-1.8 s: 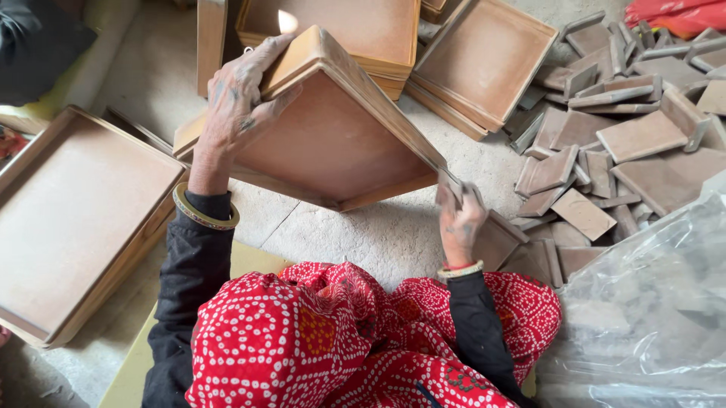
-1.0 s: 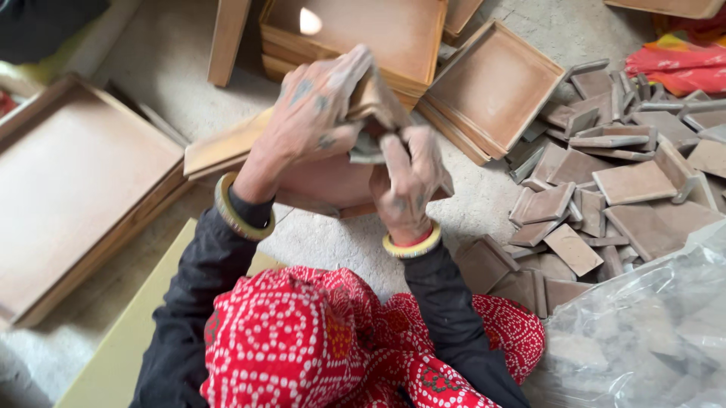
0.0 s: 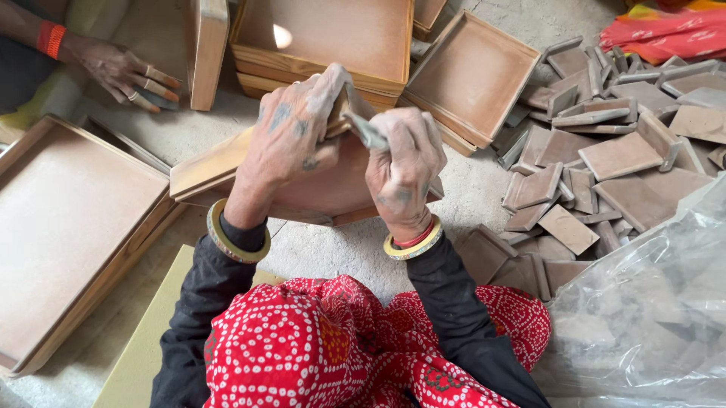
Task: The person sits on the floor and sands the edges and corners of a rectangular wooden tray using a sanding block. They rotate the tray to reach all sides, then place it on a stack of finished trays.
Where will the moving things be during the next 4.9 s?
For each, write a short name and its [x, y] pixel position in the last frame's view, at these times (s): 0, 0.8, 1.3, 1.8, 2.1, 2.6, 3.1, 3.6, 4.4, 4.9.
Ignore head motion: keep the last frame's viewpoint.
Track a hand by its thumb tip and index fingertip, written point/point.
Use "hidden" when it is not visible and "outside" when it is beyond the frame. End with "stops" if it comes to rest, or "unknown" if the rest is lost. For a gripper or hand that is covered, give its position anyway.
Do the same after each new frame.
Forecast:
rectangular wooden tray: [318, 170] [320, 181] [307, 165] [309, 181] [306, 174] [282, 187] [262, 193] [267, 190] [296, 182] [263, 194]
folded gray sandpaper block: [369, 131] [356, 157] [394, 162] [366, 173] [365, 159] [383, 181] [397, 171] [400, 176] [330, 167] [393, 163]
left hand: [330, 142]/[331, 68] [324, 162]/[326, 97] [302, 131]/[296, 78] [301, 156]/[297, 102] [297, 144]/[289, 93] [222, 147]/[213, 130] [201, 156]/[167, 147] [211, 155]/[175, 147] [264, 154]/[250, 118] [197, 153]/[177, 130]
right hand: [381, 139]/[382, 131] [352, 152]/[366, 129] [397, 161]/[395, 145] [365, 171]/[373, 149] [371, 160]/[368, 137] [375, 175]/[382, 166] [396, 172]/[400, 161] [397, 173]/[403, 162] [344, 167]/[348, 144] [397, 162]/[397, 154]

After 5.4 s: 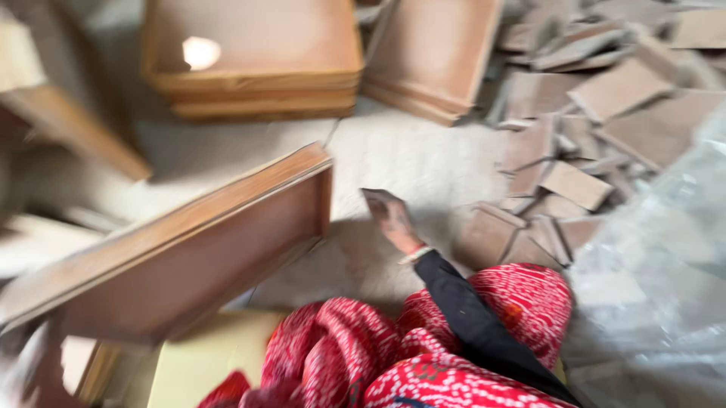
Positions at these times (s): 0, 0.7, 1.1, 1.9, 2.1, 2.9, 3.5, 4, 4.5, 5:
rectangular wooden tray: [187, 255] [199, 244] [310, 192] [327, 217] [329, 216] [335, 212] [344, 218] [340, 223] [330, 213] [334, 224]
folded gray sandpaper block: [375, 203] [398, 230] [480, 190] [438, 176] [444, 175] [447, 174] [398, 179] [354, 203] [430, 168] [307, 206]
left hand: [81, 290]/[36, 275] [312, 167]/[302, 115] [243, 132]/[221, 99] [274, 150]/[260, 112] [279, 156]/[261, 117] [279, 165]/[259, 127] [323, 172]/[308, 122] [344, 185]/[312, 128] [279, 173]/[252, 138] [323, 187]/[289, 138]
right hand: [374, 202]/[365, 190] [391, 222]/[392, 214] [473, 188]/[480, 187] [459, 183]/[451, 165] [465, 178]/[459, 162] [462, 184]/[457, 164] [419, 172]/[410, 153] [370, 192]/[358, 162] [436, 165]/[439, 153] [325, 192]/[328, 174]

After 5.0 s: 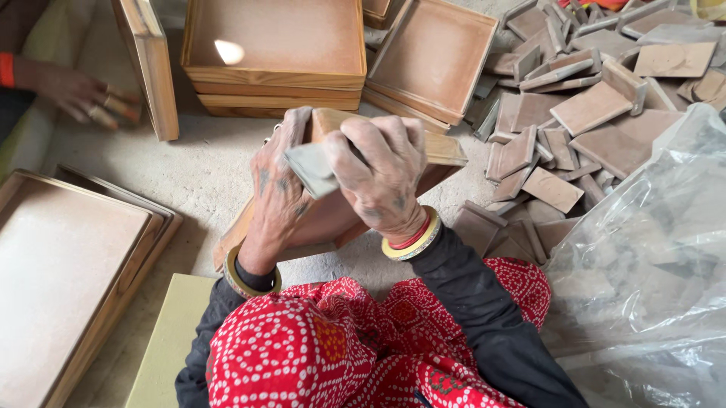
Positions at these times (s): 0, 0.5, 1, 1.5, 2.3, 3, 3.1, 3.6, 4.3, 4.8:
rectangular wooden tray: [335, 193] [291, 195] [250, 207] [231, 204] [281, 183] [291, 166] [289, 166] [284, 171] stops
folded gray sandpaper block: [314, 169] [428, 143] [414, 226] [382, 244] [411, 220] [423, 190] [422, 188] [434, 184] [425, 187] [382, 169]
left hand: [328, 162]/[303, 113] [222, 147]/[199, 131] [192, 189]/[199, 147] [289, 177]/[291, 138] [263, 152]/[257, 83] [274, 127]/[262, 75] [275, 122]/[262, 73] [289, 134]/[286, 69] [277, 134]/[267, 69] [280, 134]/[260, 74]
right hand: [330, 159]/[334, 142] [429, 143]/[430, 136] [405, 216]/[408, 219] [370, 241]/[378, 237] [406, 217]/[409, 211] [423, 189]/[426, 183] [420, 184]/[423, 179] [435, 183]/[433, 177] [425, 186]/[424, 180] [395, 183]/[390, 165]

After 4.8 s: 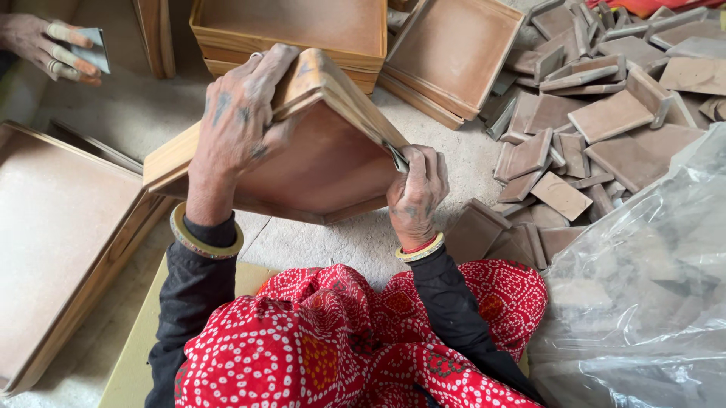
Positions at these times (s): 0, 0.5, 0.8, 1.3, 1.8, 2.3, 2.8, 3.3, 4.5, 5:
rectangular wooden tray: [295, 150] [317, 165] [311, 168] [309, 174] [299, 179] [300, 179] [301, 174] [300, 176] [259, 172] [252, 179]
folded gray sandpaper block: [397, 158] [374, 145] [410, 162] [398, 166] [383, 171] [361, 174] [356, 163] [355, 155] [375, 158] [352, 158]
left hand: [298, 111]/[285, 44] [326, 135]/[330, 74] [335, 133]/[330, 93] [336, 163]/[345, 101] [336, 158]/[326, 104] [327, 163]/[313, 126] [339, 167]/[320, 115] [301, 156]/[286, 96] [167, 126]/[143, 129] [171, 136]/[143, 139]
right hand: [408, 173]/[406, 155] [392, 162]/[392, 135] [419, 173]/[420, 158] [406, 161]/[406, 134] [375, 164]/[392, 142] [352, 172]/[371, 151] [362, 183]/[370, 133] [366, 150]/[361, 123] [385, 155]/[374, 147] [366, 156]/[355, 145]

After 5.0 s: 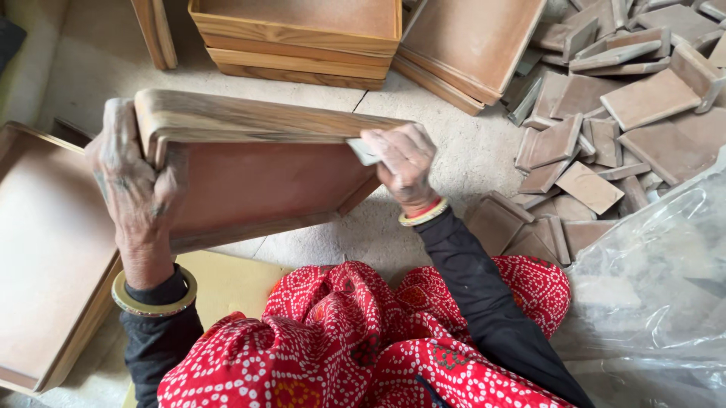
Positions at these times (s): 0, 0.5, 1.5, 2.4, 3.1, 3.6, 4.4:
rectangular wooden tray: [261, 176] [231, 184] [246, 192] [226, 190] [378, 141] [378, 142] [418, 157]
folded gray sandpaper block: [365, 150] [408, 158] [363, 147] [407, 209] [495, 191] [469, 124] [379, 141]
left hand: [173, 133]/[144, 137] [103, 164]/[92, 171] [140, 171]/[111, 172] [309, 170]/[297, 113] [329, 69]/[313, 27] [343, 89]/[333, 46] [388, 113]/[372, 74]
right hand: [380, 148]/[369, 136] [408, 153]/[408, 155] [386, 142]/[374, 132] [400, 199]/[403, 199] [489, 184]/[491, 183] [478, 120]/[474, 102] [409, 157]/[408, 134]

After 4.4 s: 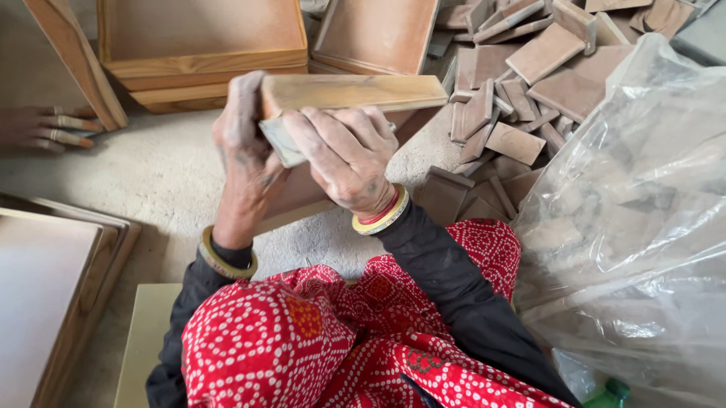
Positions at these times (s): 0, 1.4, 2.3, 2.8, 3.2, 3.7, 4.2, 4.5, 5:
rectangular wooden tray: [329, 147] [246, 178] [218, 169] [222, 170] [211, 180] [249, 153] [244, 154] [254, 161] [254, 161]
folded gray sandpaper block: [285, 141] [388, 197] [355, 207] [355, 206] [364, 202] [418, 174] [374, 151] [321, 105] [284, 102]
left hand: [289, 114]/[263, 82] [280, 161]/[278, 95] [293, 132]/[288, 73] [292, 127]/[289, 81] [275, 129]/[259, 71] [221, 99]/[196, 62] [238, 93]/[211, 54] [267, 130]/[246, 70] [259, 127]/[230, 72]
right hand: [319, 149]/[307, 128] [381, 189]/[381, 181] [345, 202]/[345, 200] [344, 200]/[344, 198] [358, 190]/[357, 184] [412, 160]/[415, 161] [370, 147]/[372, 136] [320, 108]/[323, 97] [295, 111]/[289, 86]

